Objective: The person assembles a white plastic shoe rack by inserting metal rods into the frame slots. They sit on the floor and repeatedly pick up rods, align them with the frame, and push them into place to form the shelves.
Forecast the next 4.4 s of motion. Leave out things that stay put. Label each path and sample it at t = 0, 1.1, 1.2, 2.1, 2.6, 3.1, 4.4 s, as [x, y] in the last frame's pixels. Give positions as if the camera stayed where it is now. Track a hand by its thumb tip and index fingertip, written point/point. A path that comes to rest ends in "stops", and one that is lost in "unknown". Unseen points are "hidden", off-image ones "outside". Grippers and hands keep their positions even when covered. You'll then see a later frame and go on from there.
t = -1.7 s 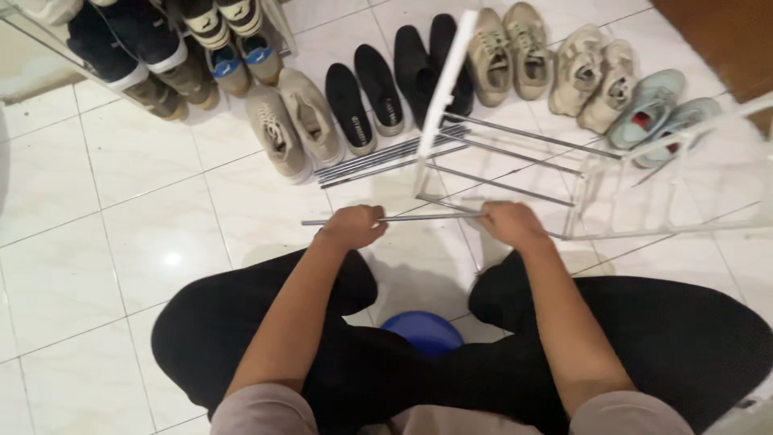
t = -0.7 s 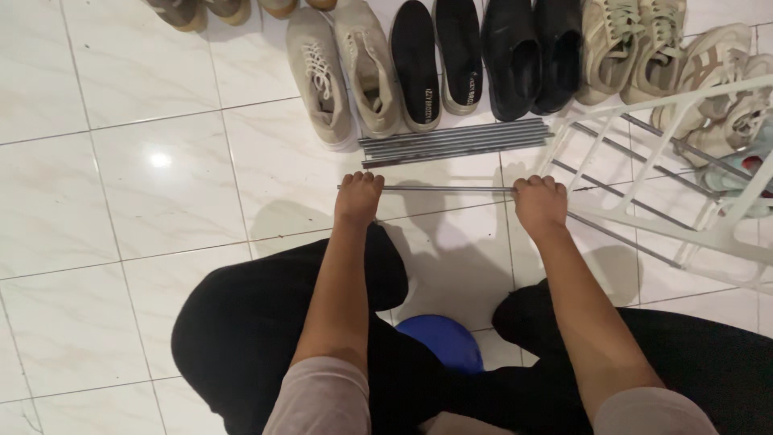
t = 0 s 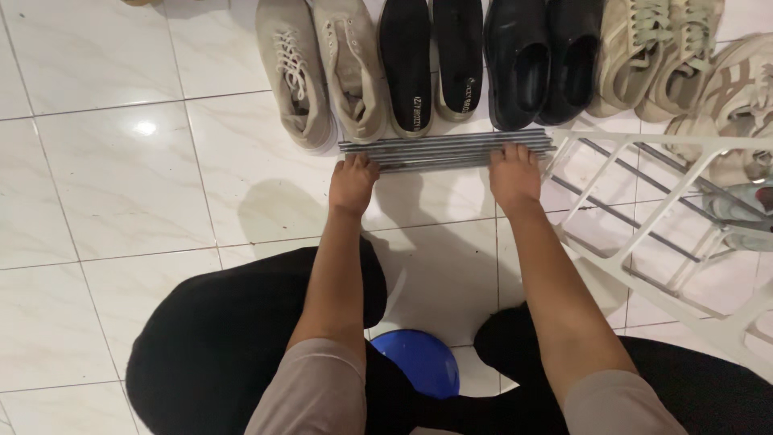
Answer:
white plastic shoe rack: [670, 217] [670, 217] [670, 217] [670, 217] [670, 217] [695, 211] [577, 245]
metal rod: [707, 184] [707, 184] [707, 184] [707, 184] [707, 184] [707, 184] [629, 218]
left hand: [375, 175]/[375, 172] [382, 166]/[379, 157] [379, 161]/[377, 155] [424, 178]/[429, 166] [532, 243]/[548, 199] [604, 221]/[584, 204] [546, 237]/[502, 203]
right hand: [492, 168]/[495, 153] [460, 153]/[460, 147] [464, 146]/[462, 138] [483, 209]/[483, 197] [566, 263]/[567, 261] [648, 284]/[645, 278] [574, 213]/[576, 203]

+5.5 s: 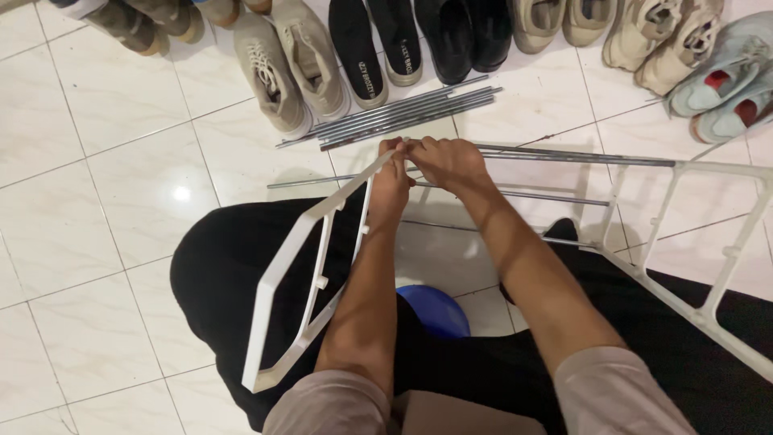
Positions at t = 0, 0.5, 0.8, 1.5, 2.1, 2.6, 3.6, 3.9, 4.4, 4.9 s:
white plastic shoe rack: [495, 211] [496, 219] [498, 208] [502, 219] [491, 221] [513, 211] [503, 215] [510, 207] [495, 213] [487, 219]
metal rod: [537, 153] [543, 163] [520, 153] [532, 162] [529, 166] [532, 158] [535, 156] [532, 157] [516, 165] [523, 170]
left hand: [398, 145]/[404, 143] [406, 152]/[410, 152] [395, 140]/[397, 140] [408, 152]/[407, 147] [406, 146]/[406, 150] [407, 149]/[404, 144] [405, 146]/[402, 143] [405, 150]/[399, 137] [408, 133]/[395, 143] [382, 126]/[393, 143]
right hand: [417, 155]/[416, 146] [403, 151]/[434, 170] [446, 157]/[451, 147] [401, 155]/[424, 176] [424, 165]/[418, 151] [411, 148]/[424, 163] [414, 155]/[436, 156] [402, 150]/[445, 161] [418, 165]/[423, 168] [406, 166]/[401, 160]

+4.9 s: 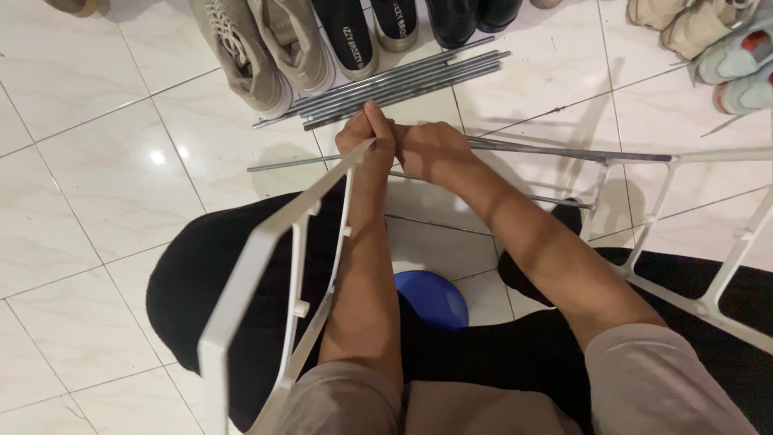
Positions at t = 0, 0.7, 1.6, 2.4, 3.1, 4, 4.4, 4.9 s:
white plastic shoe rack: [489, 199] [487, 202] [484, 173] [507, 185] [526, 183] [522, 190] [521, 180] [504, 171]
metal rod: [531, 147] [532, 143] [504, 117] [512, 125] [507, 132] [512, 132] [511, 132] [503, 125]
left hand: [371, 100]/[385, 120] [374, 116]/[378, 142] [378, 113]/[361, 126] [618, 126]/[616, 105] [624, 119]/[595, 141] [624, 170]/[594, 173] [567, 133]/[555, 124] [504, 133]/[521, 113]
right hand: [400, 146]/[394, 139] [404, 156]/[394, 153] [618, 114]/[644, 112] [670, 91]/[635, 105] [719, 121]/[670, 137] [689, 113]/[653, 136] [687, 99]/[653, 111] [631, 108]/[649, 106]

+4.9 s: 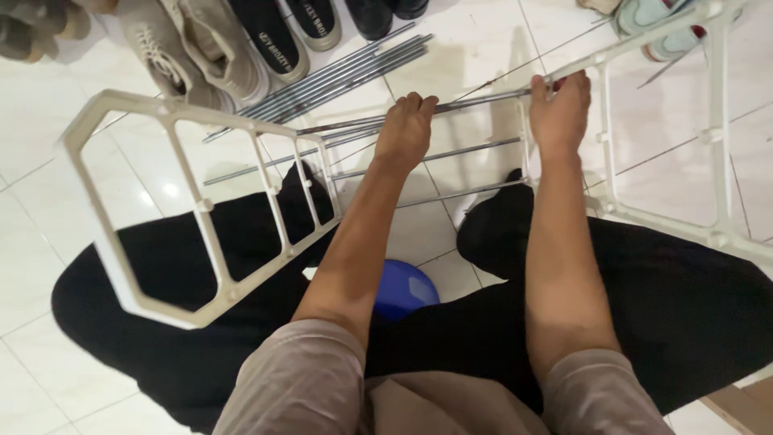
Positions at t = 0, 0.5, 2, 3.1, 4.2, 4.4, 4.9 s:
white plastic shoe rack: [429, 157] [425, 156] [388, 171] [387, 175] [395, 179] [385, 179] [387, 176]
metal rod: [417, 112] [418, 116] [424, 114] [423, 124] [440, 149] [433, 159] [431, 132]
left hand: [421, 120]/[433, 99] [402, 133]/[415, 114] [283, 121]/[289, 116] [293, 120]/[295, 116] [296, 138]/[307, 132] [294, 136]/[297, 129] [285, 129]/[292, 123]
right hand: [537, 81]/[555, 77] [488, 97]/[505, 95] [314, 131]/[322, 116] [305, 127]/[321, 121] [308, 135]/[316, 142] [313, 129]/[324, 142] [302, 136]/[305, 131]

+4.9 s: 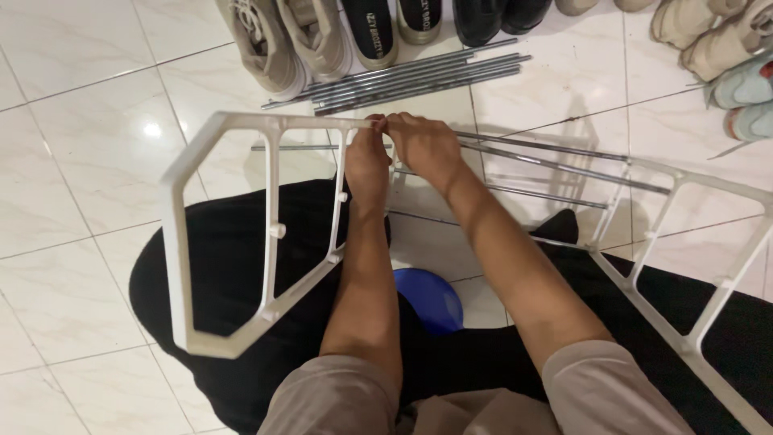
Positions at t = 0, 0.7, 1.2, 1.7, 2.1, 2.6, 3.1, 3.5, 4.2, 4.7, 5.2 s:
white plastic shoe rack: [489, 199] [506, 194] [548, 181] [574, 172] [570, 165] [596, 160] [596, 160] [596, 160] [597, 155] [646, 153] [663, 150]
metal rod: [528, 160] [489, 139] [587, 118] [604, 135] [621, 113] [671, 124] [636, 162] [394, 180] [377, 168] [393, 156] [408, 148]
left hand: [378, 122]/[383, 117] [404, 103]/[401, 102] [428, 95]/[423, 76] [460, 112]/[450, 74] [444, 108]/[447, 69] [531, 163]/[539, 119] [523, 219]/[506, 211] [375, 185]/[359, 173] [372, 173]/[346, 165] [378, 160]/[354, 157] [389, 154]/[365, 151]
right hand: [390, 132]/[392, 127] [428, 99]/[428, 121] [572, 79]/[574, 73] [643, 71]/[649, 60] [720, 73]/[724, 62] outside outside [535, 117]/[544, 102] [493, 142]/[484, 142] [559, 135]/[552, 138] [577, 123]/[591, 118]

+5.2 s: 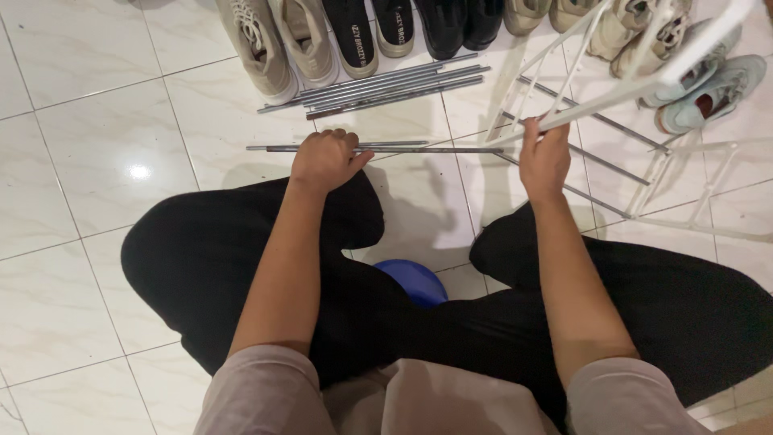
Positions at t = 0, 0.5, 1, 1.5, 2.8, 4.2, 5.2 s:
white plastic shoe rack: [604, 145] [583, 142] stops
metal rod: [386, 150] [386, 148] [385, 155] [349, 133] hidden hidden hidden
metal rod: [338, 145] [338, 145] [338, 145] [338, 145] [332, 165] hidden hidden
bundle of metal rods: [386, 88] [386, 88] [386, 88] [386, 88] [386, 88] [369, 106] [375, 115]
left hand: [369, 155]/[347, 153] [375, 151]/[354, 151] [347, 169]/[344, 162] [290, 155]/[290, 148] [317, 171]/[318, 162] [302, 145]/[252, 134] [320, 151]/[265, 135]
right hand: [529, 121]/[541, 117] [462, 164]/[470, 145] [419, 157]/[418, 149] [404, 125]/[404, 115] [381, 175]/[386, 167] [433, 107]/[453, 78] [468, 103]/[482, 78]

